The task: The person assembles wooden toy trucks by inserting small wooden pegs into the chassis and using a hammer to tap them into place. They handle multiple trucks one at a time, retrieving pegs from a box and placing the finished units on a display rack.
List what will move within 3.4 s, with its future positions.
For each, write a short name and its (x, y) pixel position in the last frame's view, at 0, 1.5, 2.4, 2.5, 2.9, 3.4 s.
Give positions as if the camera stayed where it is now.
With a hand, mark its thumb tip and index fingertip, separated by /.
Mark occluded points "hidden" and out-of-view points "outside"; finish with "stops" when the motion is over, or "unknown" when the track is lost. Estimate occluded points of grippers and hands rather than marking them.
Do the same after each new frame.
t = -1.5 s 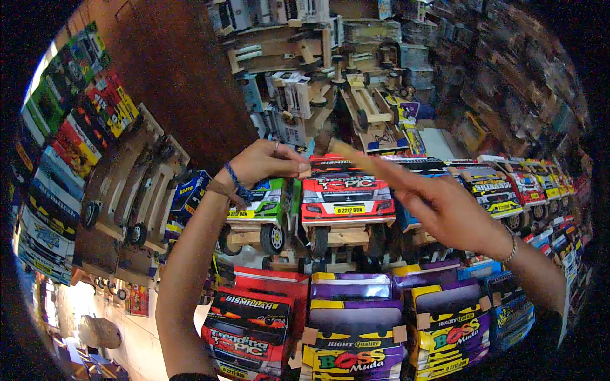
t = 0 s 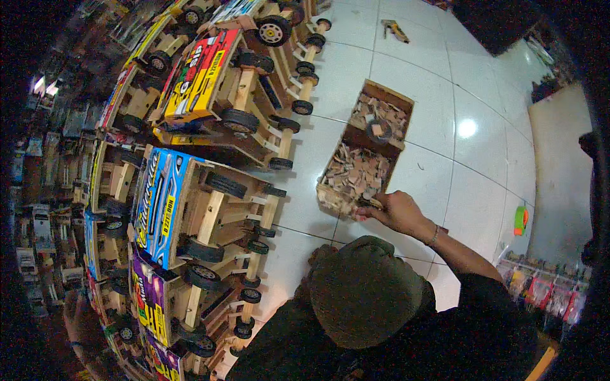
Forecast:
wooden-handled hammer: (405, 216) outside (183, 237) (158, 277) (156, 299) (160, 335)
small square wooden peg: hidden outside (160, 365) (161, 364) (159, 359) (160, 356)
left hand: (78, 298)/(78, 292) outside (156, 367)/(158, 358) (157, 366)/(158, 355) (158, 361)/(156, 352) (157, 358)/(156, 350)
right hand: (365, 215)/(374, 199) outside (215, 290)/(222, 236) (198, 320)/(185, 269) (182, 339)/(173, 280) (175, 363)/(165, 319)

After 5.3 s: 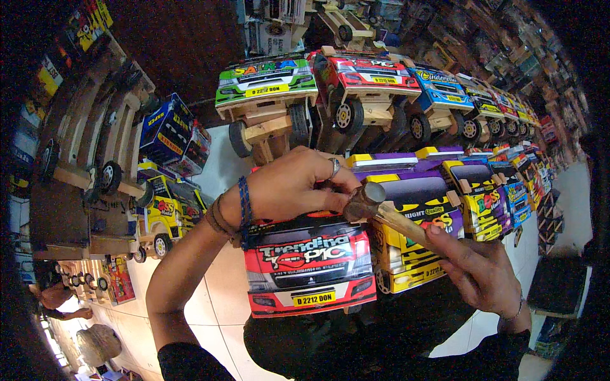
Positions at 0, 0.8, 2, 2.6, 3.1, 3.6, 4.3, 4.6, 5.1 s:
wooden-handled hammer: (415, 231) (413, 233) (489, 287) (489, 289) (488, 289) (524, 280) (529, 261) (530, 243) (501, 226)
small square wooden peg: hidden hidden hidden hidden hidden hidden (272, 207) (254, 220) (249, 221)
left hand: (333, 204)/(359, 199) (343, 211)/(358, 200) (298, 201)/(310, 181) (311, 180)/(316, 174) (303, 180)/(310, 174) (340, 149)/(326, 137) (287, 192)/(280, 173) (247, 216)/(248, 208) (245, 214)/(246, 216)
right hand: (448, 267)/(430, 233) (445, 273)/(424, 235) (489, 269)/(490, 273) (488, 272)/(490, 275) (489, 272)/(489, 274) (525, 263)/(523, 266) (572, 237)/(565, 214) (530, 242)/(527, 226) (494, 258)/(492, 222)

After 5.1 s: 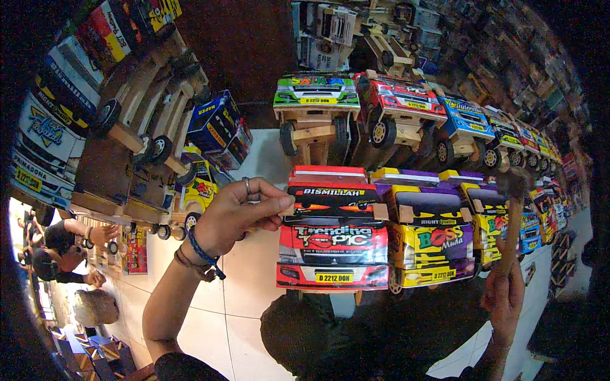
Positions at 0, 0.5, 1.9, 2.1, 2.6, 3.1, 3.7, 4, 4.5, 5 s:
wooden-handled hammer: (508, 246) (410, 238) (397, 220) (389, 225) (393, 221) (523, 305) (481, 312) (516, 308) (529, 285) (546, 294)
small square wooden peg: hidden hidden hidden hidden hidden hidden hidden (516, 287) (465, 189) (338, 69)
left hand: (285, 200)/(284, 203) (287, 200)/(286, 201) (293, 202)/(290, 202) (293, 203)/(289, 203) (287, 201)/(281, 198) (239, 178)/(244, 173) (226, 167)/(242, 166) (443, 239)/(451, 216) (508, 235)/(504, 219) (336, 59)/(337, 61)
right hand: (499, 274)/(501, 243) (435, 279)/(426, 233) (430, 269)/(408, 227) (427, 272)/(406, 230) (437, 268)/(432, 221) (537, 283)/(532, 280) (476, 301)/(479, 306) (511, 295)/(509, 292) (510, 279)/(518, 262) (563, 279)/(571, 269)

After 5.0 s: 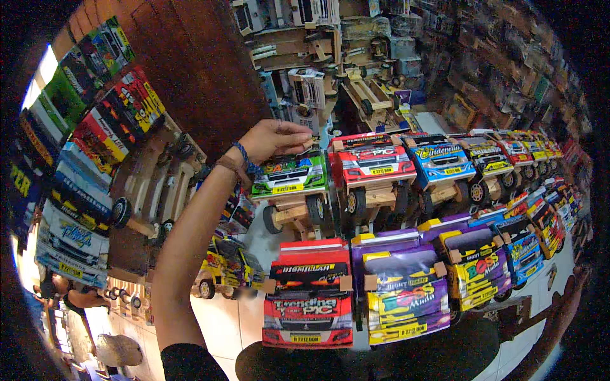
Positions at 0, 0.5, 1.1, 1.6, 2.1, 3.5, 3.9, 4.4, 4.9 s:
wooden-handled hammer: (558, 307) (544, 312) (505, 179) (357, 148) (352, 143) (342, 160) stops
small square wooden peg: (310, 143) (320, 151) (325, 153) (326, 153) (327, 154) hidden hidden hidden hidden
left hand: (305, 135)/(309, 134) (319, 149)/(322, 147) (323, 151)/(326, 149) (322, 151)/(326, 149) (322, 152)/(326, 148) (320, 149)/(328, 146) (321, 152)/(327, 149) (322, 152)/(327, 147) (314, 154)/(326, 149)
right hand: (574, 288)/(583, 272) (549, 306)/(556, 293) (500, 196)/(503, 174) (373, 160)/(366, 140) (371, 169)/(351, 136) (376, 177)/(346, 148) (374, 170)/(350, 142) (377, 180)/(349, 153) (377, 179)/(345, 152)

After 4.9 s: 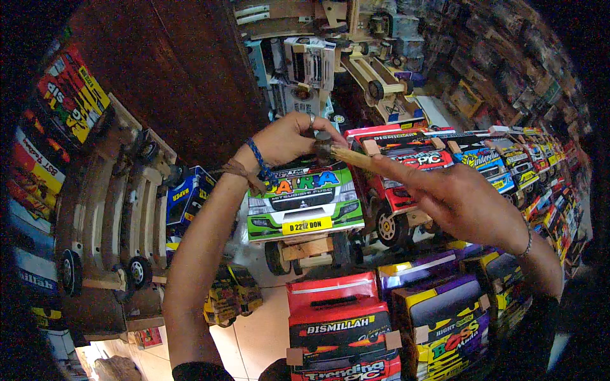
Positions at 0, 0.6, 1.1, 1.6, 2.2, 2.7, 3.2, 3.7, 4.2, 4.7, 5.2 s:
wooden-handled hammer: (381, 169) (456, 157) (560, 335) (547, 312) (537, 316) (537, 320) (541, 346) (558, 328) (529, 337) (513, 345) (518, 328)
small square wooden peg: hidden (338, 150) hidden hidden hidden hidden (414, 126) (571, 313) (538, 313) (515, 303) (513, 309)
left hand: (326, 154)/(341, 147) (338, 141)/(344, 138) (319, 133)/(319, 130) (317, 144)/(313, 135) (309, 147)/(311, 132) (309, 141)/(311, 128) (409, 142)/(421, 114) (566, 322)/(574, 309) (537, 318)/(539, 309) (518, 305)/(514, 301) (516, 308)/(512, 305)
right hand: (425, 200)/(387, 161) (486, 192)/(472, 144) unknown

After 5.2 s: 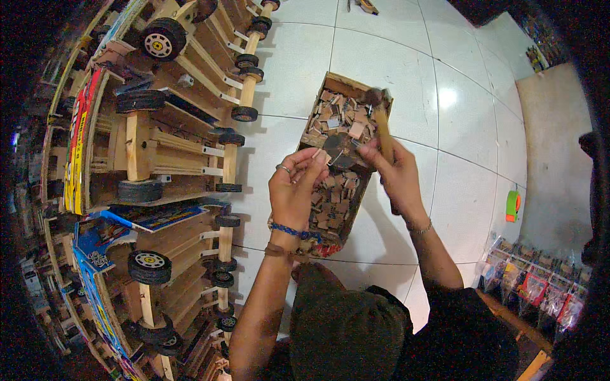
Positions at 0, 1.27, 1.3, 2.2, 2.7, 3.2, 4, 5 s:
wooden-handled hammer: (387, 150) (384, 170) (385, 169) outside hidden (71, 358) (83, 320) (96, 367)
small square wooden peg: (322, 157) (324, 148) (325, 147) outside (105, 365) (96, 350) (100, 340) hidden
left hand: (320, 157)/(315, 153) (326, 147)/(317, 146) (326, 147)/(317, 146) outside unknown
right hand: (364, 149)/(370, 148) (397, 194)/(380, 164) (396, 193)/(381, 162) outside unknown

